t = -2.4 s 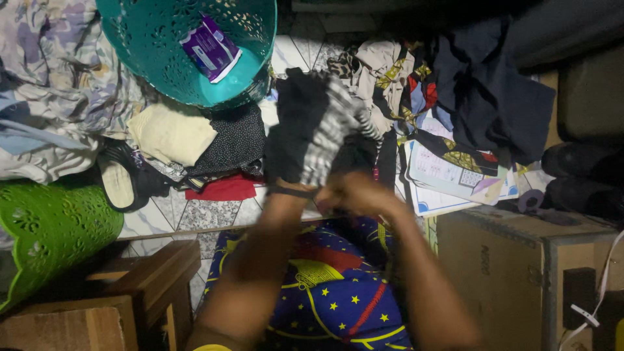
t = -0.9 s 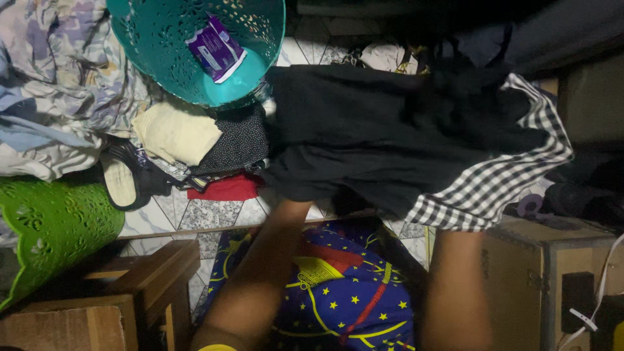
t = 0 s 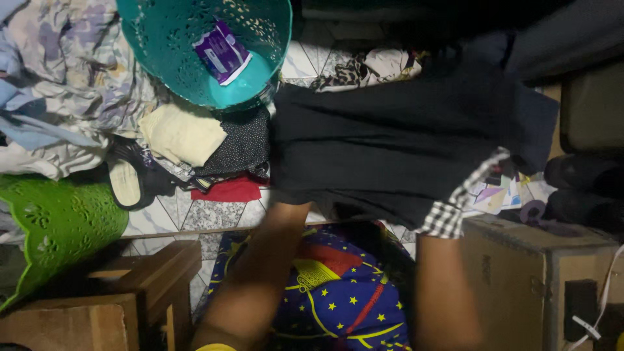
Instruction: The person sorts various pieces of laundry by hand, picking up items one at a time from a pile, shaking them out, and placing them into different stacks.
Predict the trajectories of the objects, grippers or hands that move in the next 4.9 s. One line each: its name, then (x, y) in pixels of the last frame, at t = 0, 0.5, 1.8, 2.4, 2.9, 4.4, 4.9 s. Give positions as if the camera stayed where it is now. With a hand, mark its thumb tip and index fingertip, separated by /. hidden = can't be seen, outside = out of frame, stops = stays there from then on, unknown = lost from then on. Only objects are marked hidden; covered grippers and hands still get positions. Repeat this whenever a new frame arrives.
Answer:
black garment with gingham panels: (395, 146) (377, 153) (367, 167) (397, 181) (379, 186) (382, 133) (376, 144)
left hand: (331, 129)/(335, 118) (327, 157)/(331, 150) (330, 156)/(328, 143) (318, 141)/(321, 133) (325, 122)/(328, 113) (328, 121)/(333, 120) (340, 122)/(348, 123)
right hand: (455, 144)/(442, 126) (443, 151)/(428, 132) (463, 146)/(451, 118) (534, 147)/(527, 115) (484, 145)/(475, 116) (439, 144)/(441, 116) (445, 134)/(460, 102)

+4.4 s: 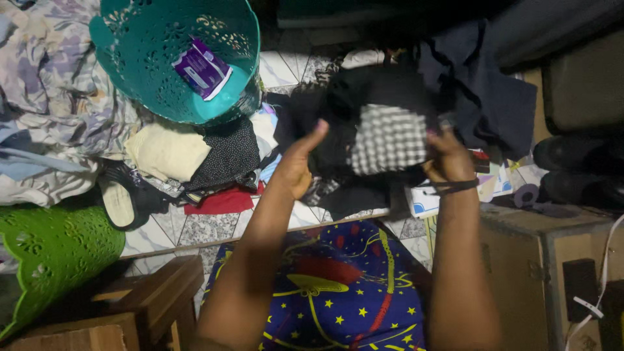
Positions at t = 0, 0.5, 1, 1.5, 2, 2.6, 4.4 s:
black garment with gingham panels: (371, 132) (365, 143) (374, 157) (372, 126) (368, 131) (369, 133) (401, 115)
left hand: (317, 124)/(322, 122) (327, 124)/(337, 125) (336, 141)/(343, 143) (282, 105)/(275, 85) (307, 113)/(293, 89) (308, 106)/(302, 120) outside
right hand: (427, 139)/(427, 111) (432, 128)/(445, 96) (422, 149)/(429, 123) (492, 122)/(511, 100) (462, 124)/(494, 98) (462, 123)/(462, 109) unknown

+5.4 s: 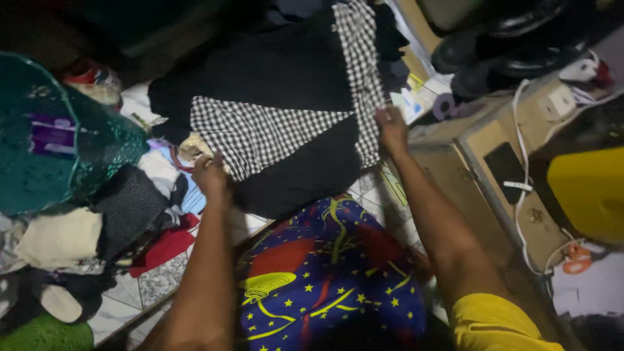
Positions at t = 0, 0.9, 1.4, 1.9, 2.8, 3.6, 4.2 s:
black garment with gingham panels: (288, 112) (316, 107) (316, 112) (306, 107) (300, 171) (301, 135) (306, 132)
left hand: (220, 153)/(216, 155) (257, 162)/(262, 163) (251, 138)/(258, 138) (153, 137)/(162, 136) (144, 177)/(137, 171) (197, 149)/(177, 137) (206, 165)/(190, 156)
right hand: (377, 113)/(387, 107) (452, 89)/(458, 78) (416, 102)/(418, 107) (440, 85)/(436, 75) (464, 56)/(474, 45) (411, 78)/(418, 66) (426, 97)/(427, 92)

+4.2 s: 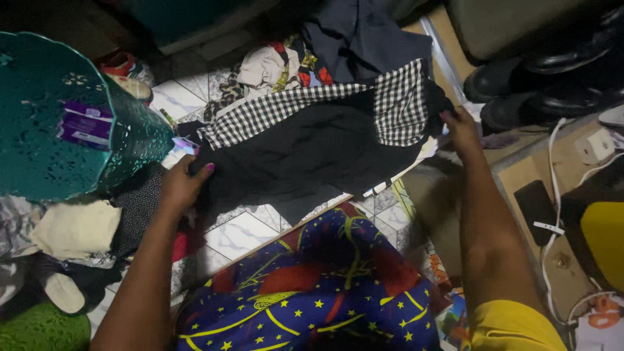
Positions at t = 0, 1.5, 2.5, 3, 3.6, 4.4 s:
black garment with gingham panels: (317, 141) (330, 134) (312, 138) (278, 147) (290, 150) (275, 151)
left hand: (213, 169)/(197, 158) (242, 176)/(226, 169) (261, 156)/(247, 155) (247, 157)/(249, 160) (250, 166)/(237, 165) (227, 161)/(208, 154)
right hand: (442, 115)/(443, 110) (417, 113)/(440, 99) (355, 109)/(363, 92) (251, 183)/(236, 155) (321, 136)/(332, 109) (322, 127)/(330, 108)

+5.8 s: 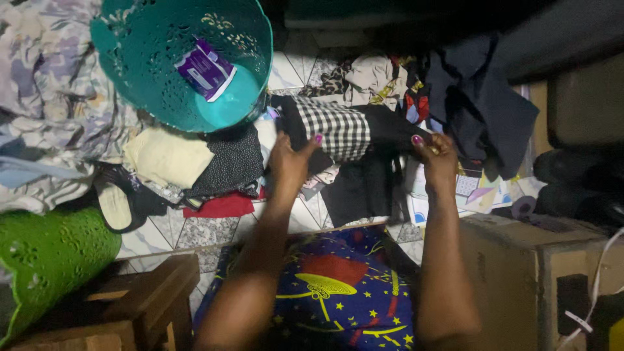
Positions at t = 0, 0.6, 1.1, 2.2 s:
black garment with gingham panels: (351, 135) (382, 147) (359, 136) (332, 97)
left hand: (320, 140)/(292, 141) (314, 132)/(307, 121) (327, 143)/(295, 119) (301, 106)/(308, 91)
right hand: (416, 142)/(422, 142) (453, 146)/(466, 119) (397, 136)/(429, 104) (355, 117)/(341, 108)

